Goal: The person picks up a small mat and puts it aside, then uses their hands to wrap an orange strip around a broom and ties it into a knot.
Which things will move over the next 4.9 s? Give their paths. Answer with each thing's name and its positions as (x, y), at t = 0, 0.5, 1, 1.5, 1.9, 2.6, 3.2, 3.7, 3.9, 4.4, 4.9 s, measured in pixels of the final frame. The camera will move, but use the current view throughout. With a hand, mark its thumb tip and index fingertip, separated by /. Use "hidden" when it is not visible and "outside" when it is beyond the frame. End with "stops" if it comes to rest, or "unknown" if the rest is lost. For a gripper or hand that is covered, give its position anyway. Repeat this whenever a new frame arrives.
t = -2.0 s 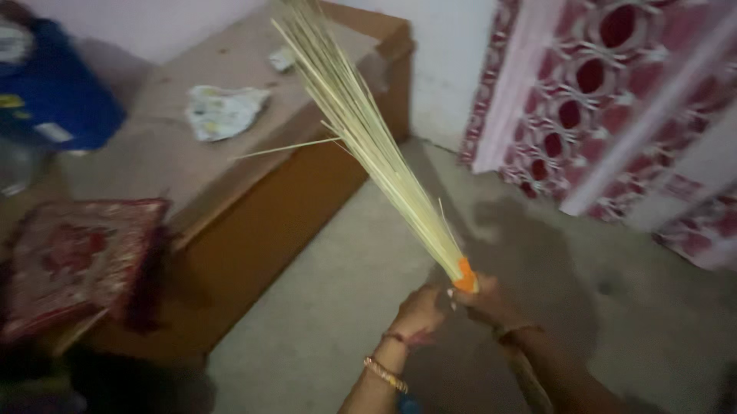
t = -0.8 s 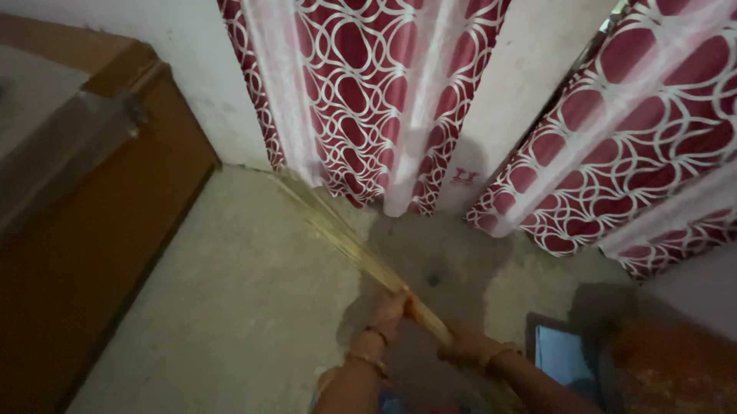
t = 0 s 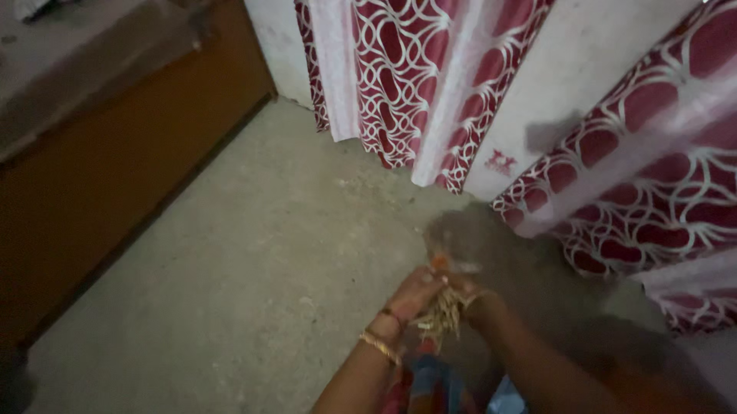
straw broom with orange ties: (440, 265) (451, 295) (455, 339) (519, 320) (460, 312) (465, 294) (514, 290) (555, 332) (606, 364) (539, 282) (452, 299)
left hand: (449, 280)/(453, 277) (447, 323)/(434, 298) (480, 378)/(476, 371) (517, 357)/(510, 356) (511, 354)/(502, 351) (507, 332)/(498, 338) (505, 308)/(495, 312) (516, 327)/(504, 332) (526, 330)/(515, 340) (515, 322)/(507, 327) (486, 308)/(483, 314)
right hand: (431, 298)/(428, 286) (428, 328)/(432, 316) (471, 387)/(473, 382) (503, 357)/(503, 356) (484, 367)/(483, 364) (478, 338)/(478, 336) (502, 316)/(503, 315) (507, 349)/(506, 347) (515, 325)/(515, 325) (487, 321)/(487, 322) (491, 320)/(489, 321)

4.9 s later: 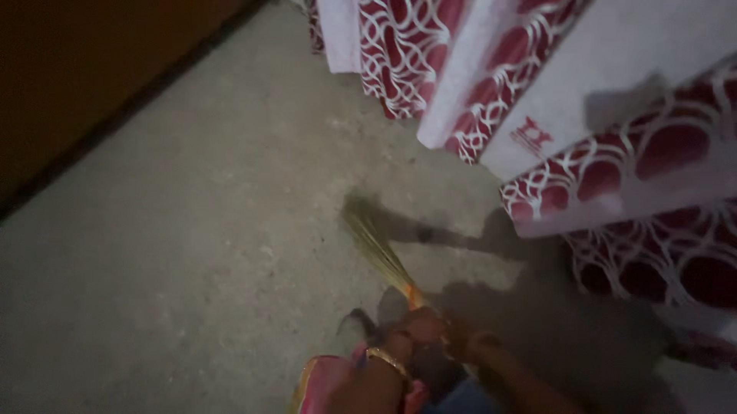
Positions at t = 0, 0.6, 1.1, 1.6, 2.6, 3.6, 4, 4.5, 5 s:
straw broom with orange ties: (411, 293) (414, 243) (448, 190) (419, 191) (422, 193) (375, 207) (413, 126) (360, 170) (367, 146)
left hand: (444, 319)/(441, 323) (439, 268)/(441, 270) (447, 234)/(452, 234) (454, 217)/(454, 221) (429, 226)/(423, 234) (424, 221)/(426, 219) (395, 174)/(401, 179) (398, 176)/(406, 177) (367, 161)/(376, 165)
right hand: (449, 332)/(448, 330) (440, 281)/(443, 283) (463, 231)/(461, 233) (460, 215)/(447, 215) (435, 220)/(441, 224) (412, 218)/(407, 215) (420, 149)/(424, 155) (397, 181)/(394, 176) (394, 160)/(398, 161)

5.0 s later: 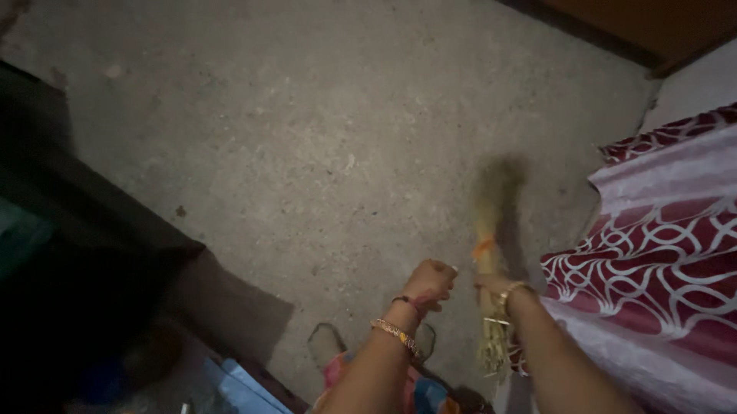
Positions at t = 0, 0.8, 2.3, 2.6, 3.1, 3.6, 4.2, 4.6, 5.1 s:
straw broom with orange ties: (484, 247) (485, 224) (544, 198) (464, 184) (583, 169) (471, 146) (484, 147) (462, 140) (512, 122)
left hand: (456, 268)/(456, 277) (452, 255)/(454, 264) (485, 234)/(483, 236) (495, 204)/(483, 218) (540, 184)/(531, 193) (515, 167)/(509, 179) (497, 164)/(487, 180) (490, 156)/(485, 171) (486, 150)/(475, 150)
right hand: (474, 283)/(475, 288) (469, 262)/(476, 272) (524, 224)/(527, 221) (480, 215)/(480, 206) (550, 190)/(560, 183) (489, 181)/(492, 167) (490, 180)/(489, 177) (482, 168)/(474, 171) (507, 151)/(514, 152)

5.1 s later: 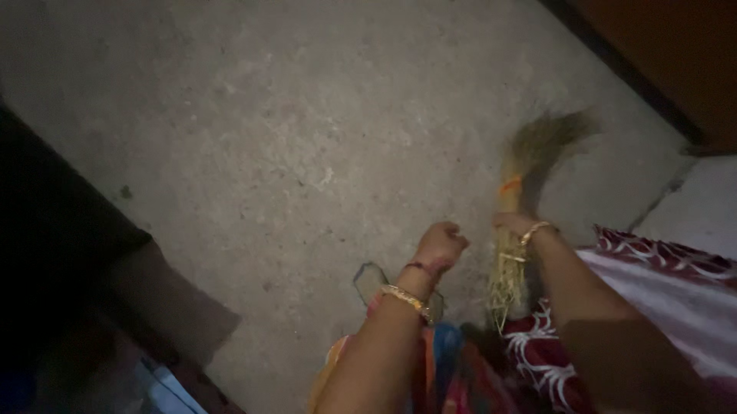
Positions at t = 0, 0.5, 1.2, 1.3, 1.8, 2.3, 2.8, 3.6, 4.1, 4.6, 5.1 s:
straw broom with orange ties: (510, 186) (431, 161) (434, 146) (427, 135) (417, 138) (351, 300) (366, 291) (357, 308) (330, 360) (306, 335) (304, 331)
left hand: (467, 240)/(457, 228) (448, 219)/(444, 226) (454, 190)/(459, 202) (457, 183)/(459, 189) (446, 186)/(458, 192) (411, 266)/(397, 258) (401, 285)/(396, 274) (397, 324)/(394, 314) (358, 336)/(362, 332) (336, 340)/(337, 328) (328, 328)/(330, 322)
right hand: (495, 221)/(503, 219) (444, 217)/(447, 196) (448, 193)/(444, 176) (452, 182)/(446, 160) (444, 177)/(439, 164) (429, 292)/(377, 294) (420, 283)/(401, 281) (412, 313)/(375, 303) (376, 349)/(355, 345) (366, 352)/(345, 334) (348, 337)/(326, 321)

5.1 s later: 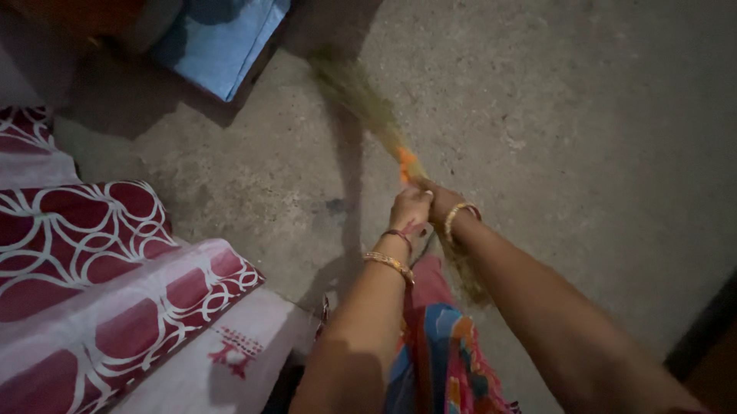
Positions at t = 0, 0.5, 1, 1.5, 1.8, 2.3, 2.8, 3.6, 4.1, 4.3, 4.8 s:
straw broom with orange ties: (407, 161) (395, 121) (455, 143) (452, 115) (531, 134) (490, 134) (536, 176) (597, 229) (673, 237) (671, 235) (713, 250)
left hand: (433, 188)/(428, 187) (409, 165)/(407, 164) (438, 181)/(423, 166) (449, 160)/(440, 158) (491, 180)/(481, 176) (498, 180)/(494, 181) (541, 222)/(541, 216) (546, 275)/(533, 270) (588, 281)/(573, 278) (601, 275)/(585, 275) (620, 261)/(599, 247)
right hand: (416, 209)/(418, 181) (394, 175)/(400, 141) (434, 182)/(450, 160) (452, 164)/(457, 129) (505, 183)/(526, 153) (485, 182)/(494, 151) (557, 249)/(540, 207) (627, 299)/(601, 259) (716, 313)/(675, 263) (717, 313)/(678, 273) outside

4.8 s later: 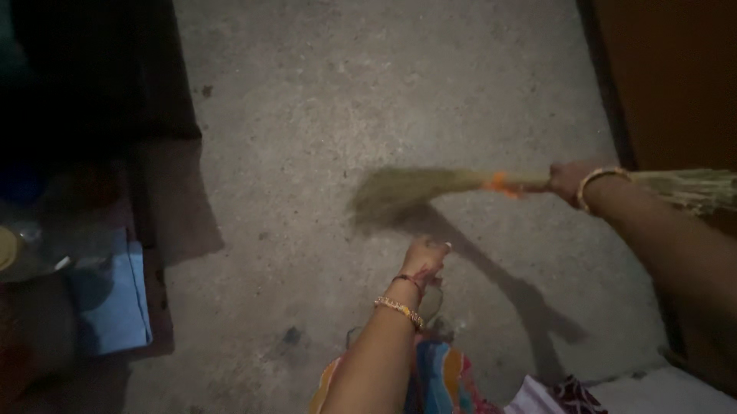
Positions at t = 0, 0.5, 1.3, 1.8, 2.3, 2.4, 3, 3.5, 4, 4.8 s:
straw broom with orange ties: (499, 183) (454, 213) (369, 106) (384, 227) (335, 183) (351, 194) (343, 187) (417, 248) (415, 178) (441, 189)
left hand: (450, 245)/(441, 239) (453, 228)/(449, 227) (372, 205)/(377, 194) (321, 243)/(319, 220) (286, 232)/(291, 232) (297, 236)/(299, 233) (304, 241)/(305, 249) (352, 268)/(349, 263) (375, 245)/(364, 237) (425, 246)/(428, 240)
right hand: (574, 199)/(537, 183) (533, 214)/(484, 218) (359, 160)/(361, 161) (359, 226)/(354, 234) (317, 202)/(325, 209) (326, 208)/(337, 215) (328, 211)/(336, 211) (386, 246)/(394, 256) (391, 207)/(403, 199) (423, 217)/(442, 208)

